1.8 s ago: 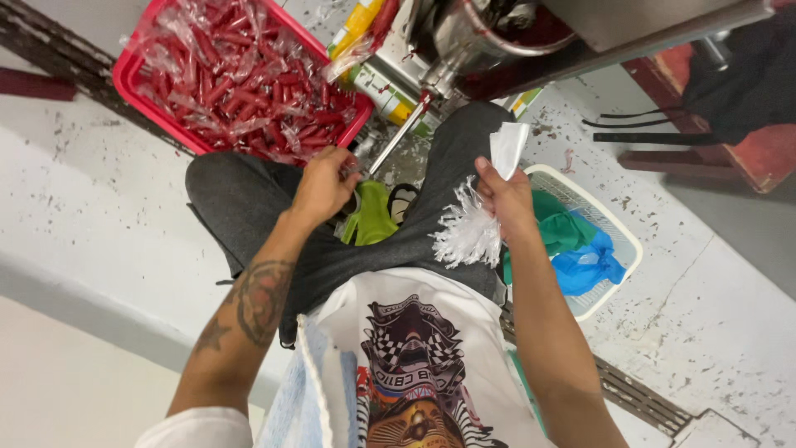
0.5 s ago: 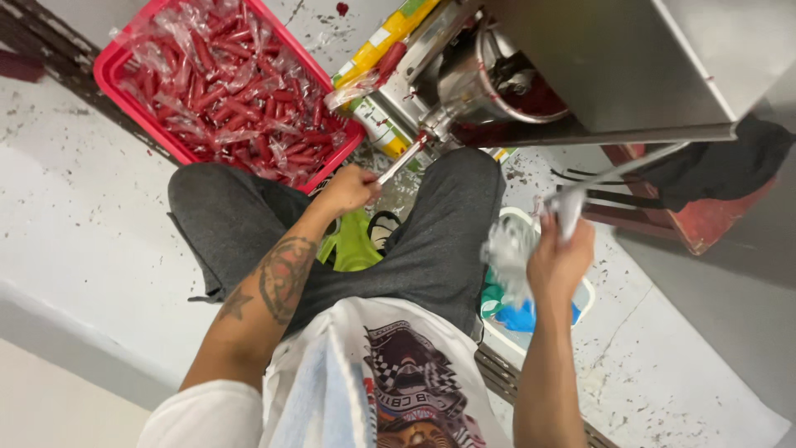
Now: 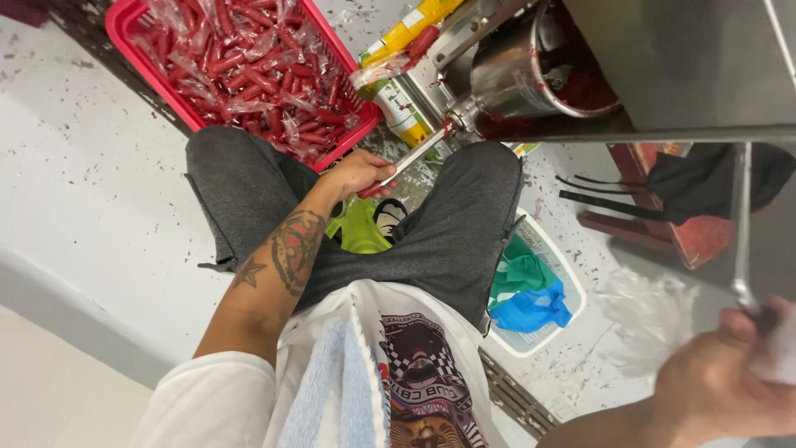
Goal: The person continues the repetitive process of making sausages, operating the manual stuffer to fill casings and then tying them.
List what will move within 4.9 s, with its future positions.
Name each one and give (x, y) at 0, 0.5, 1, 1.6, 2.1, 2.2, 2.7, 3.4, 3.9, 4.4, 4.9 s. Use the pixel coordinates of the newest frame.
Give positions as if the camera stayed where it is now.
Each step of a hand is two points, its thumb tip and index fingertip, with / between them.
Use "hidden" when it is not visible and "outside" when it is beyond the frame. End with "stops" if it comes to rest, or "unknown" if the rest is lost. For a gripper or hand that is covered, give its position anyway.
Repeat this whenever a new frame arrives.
bundle of white plastic casings: (696, 326) (650, 336) (483, 256) (458, 238) (482, 233) (482, 230) (487, 229) (727, 289) (625, 276) (539, 265) (467, 256)
metal stuffer crank with black grip: (743, 243) (696, 236) (727, 149) (727, 149) (727, 149) (727, 149) (727, 149) (794, 193) (735, 171) (693, 155) (661, 143)
clear sausage casing: (377, 185) (363, 196) (343, 150) hidden hidden hidden hidden hidden hidden hidden hidden
clear sausage casing: hidden hidden hidden (453, 189) (376, 178) (362, 179) (381, 176) (399, 163) (369, 190) (364, 198) hidden
left hand: (397, 178)/(399, 183) (389, 183)/(391, 190) (363, 169)/(362, 168) (452, 191)/(458, 179) (373, 178)/(367, 165) (361, 176)/(357, 166) (383, 188)/(381, 186) (421, 159)/(414, 167) (396, 177)/(393, 179) (388, 194)/(390, 189) (375, 166)/(360, 139)
right hand: (761, 316)/(775, 317) (675, 305)/(691, 292) (481, 224)/(484, 247) (464, 206)/(465, 220) (502, 191)/(494, 218) (500, 188)/(495, 216) (518, 190)/(505, 215) (788, 344)/(782, 346) unknown

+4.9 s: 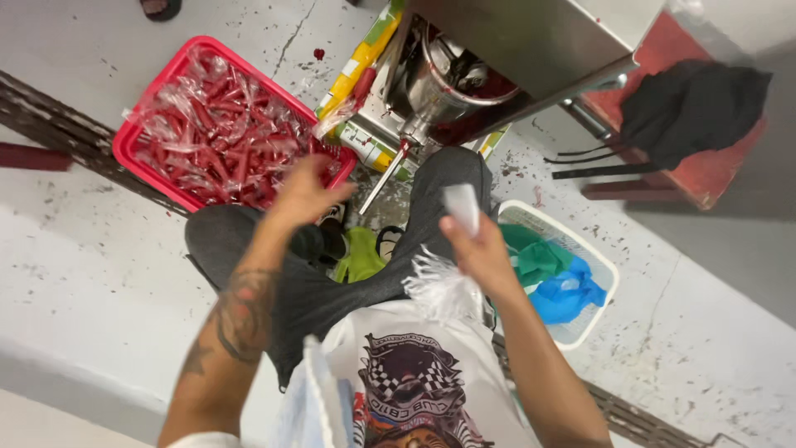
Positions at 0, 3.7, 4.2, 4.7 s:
bundle of white plastic casings: (450, 259) hidden (434, 259) (433, 256)
metal stuffer crank with black grip: (585, 106) hidden (559, 136) (559, 136)
left hand: (352, 204)/(334, 184) (375, 221)/(379, 219) (415, 222)/(404, 201) (411, 204)/(417, 198)

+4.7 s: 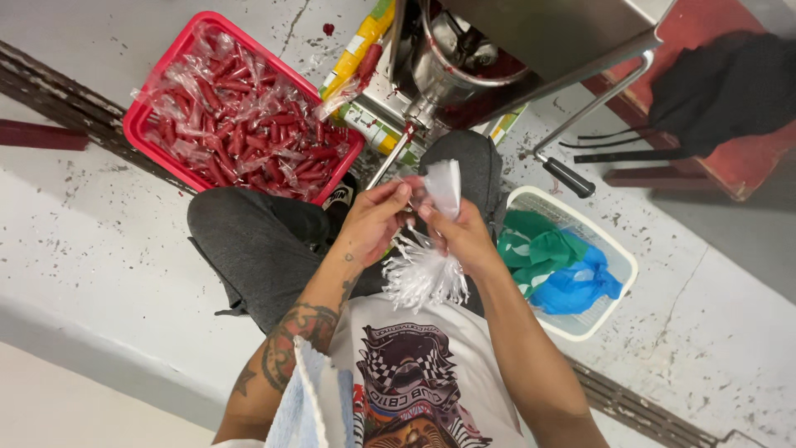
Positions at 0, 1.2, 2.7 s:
bundle of white plastic casings: (432, 249) (466, 235) (569, 136)
metal stuffer crank with black grip: (572, 122) (572, 122) (621, 84)
clear sausage casing: (415, 199) (351, 204) (372, 194)
left hand: (410, 194)/(418, 187) (351, 215)/(352, 205) (382, 188)/(386, 191)
right hand: (421, 214)/(428, 226) (462, 198)/(470, 213) (605, 98)/(609, 111)

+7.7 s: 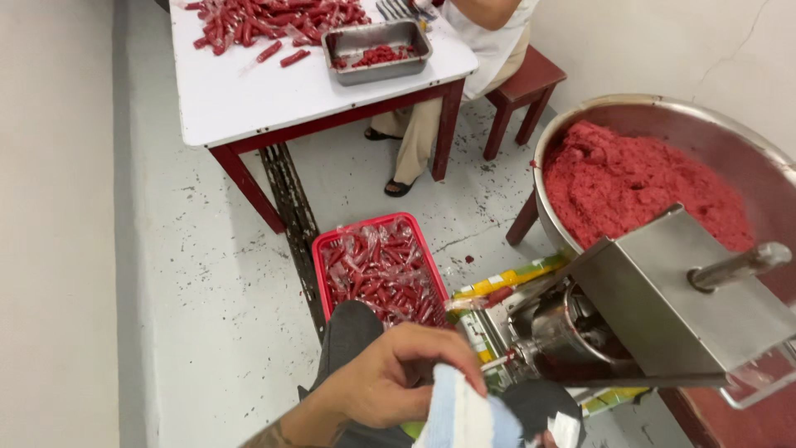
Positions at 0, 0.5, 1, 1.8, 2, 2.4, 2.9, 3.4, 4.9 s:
bundle of white plastic casings: hidden hidden (485, 412) (528, 438) (522, 424) outside (513, 447) outside outside
metal stuffer crank with black grip: (752, 396) (752, 396) (752, 396) (752, 396) (752, 396) (752, 396) (752, 396) hidden outside
clear sausage casing: hidden hidden hidden hidden hidden (506, 389) (505, 406) (428, 363) (478, 379)

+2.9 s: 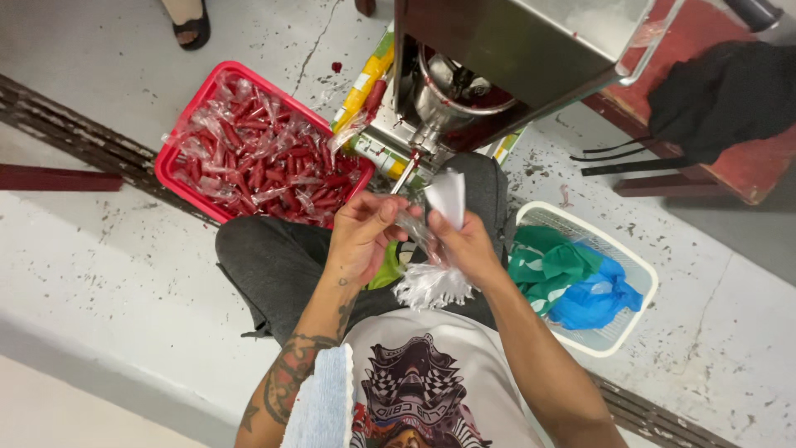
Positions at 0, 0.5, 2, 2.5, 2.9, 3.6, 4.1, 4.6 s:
bundle of white plastic casings: (439, 255) (473, 243) (709, 76) (538, 246) (544, 281) (537, 254) (538, 235) (451, 278)
metal stuffer crank with black grip: (672, 19) hidden outside (570, 159) (564, 179) (570, 157) (572, 135) (575, 118)
clear sausage casing: (414, 227) (339, 221) (394, 199) (381, 221) (367, 239) (364, 245) (366, 250) (298, 197)
left hand: (395, 209)/(394, 210) (342, 234)/(341, 229) (398, 210)/(388, 219) (393, 213)/(395, 219) (383, 225)/(387, 229) (384, 234)/(386, 232) (382, 240)/(388, 229) (340, 219)/(325, 197)
right hand: (427, 219)/(433, 237) (472, 202)/(481, 219) (754, 25)/(763, 14) (555, 218)/(566, 219) (560, 246)/(570, 243) (546, 218)/(559, 216) (546, 203)/(562, 187) (441, 242)/(452, 259)

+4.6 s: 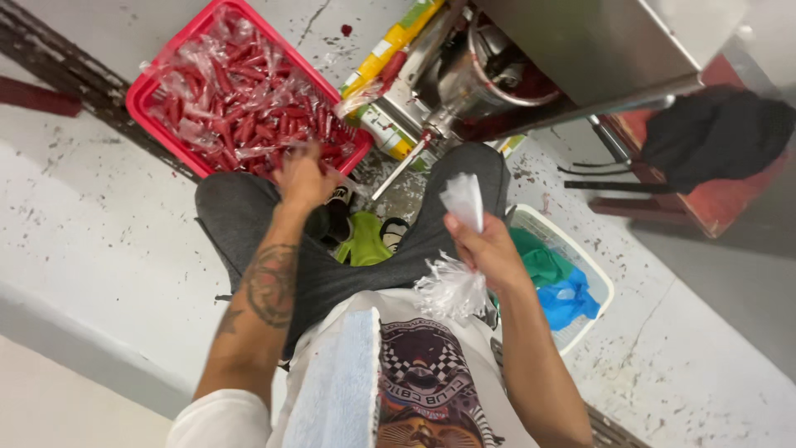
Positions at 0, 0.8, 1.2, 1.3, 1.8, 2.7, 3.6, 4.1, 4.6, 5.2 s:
bundle of white plastic casings: (455, 261) (443, 249) (436, 253) (439, 251) (472, 236) (592, 167) hidden hidden hidden (463, 252)
metal stuffer crank with black grip: (609, 122) (609, 122) (609, 122) (609, 122) (609, 122) (634, 127) hidden hidden hidden (622, 129)
clear sausage casing: hidden (432, 205) (425, 217) (425, 223) (347, 192) (415, 153) (372, 207) (369, 215) (361, 223) (366, 147)
left hand: (343, 185)/(330, 160) (427, 201)/(427, 192) (418, 202)/(419, 200) (409, 201)/(404, 200) (350, 208)/(350, 200) (425, 153)/(420, 170) (391, 196)/(394, 204) (389, 201)/(387, 204) (387, 210)/(388, 207) (377, 176)/(362, 156)
right hand: (452, 224)/(459, 243) (439, 214)/(440, 225) (432, 214)/(433, 227) (443, 207)/(441, 227) (473, 192)/(478, 212) (624, 154)/(639, 142) unknown

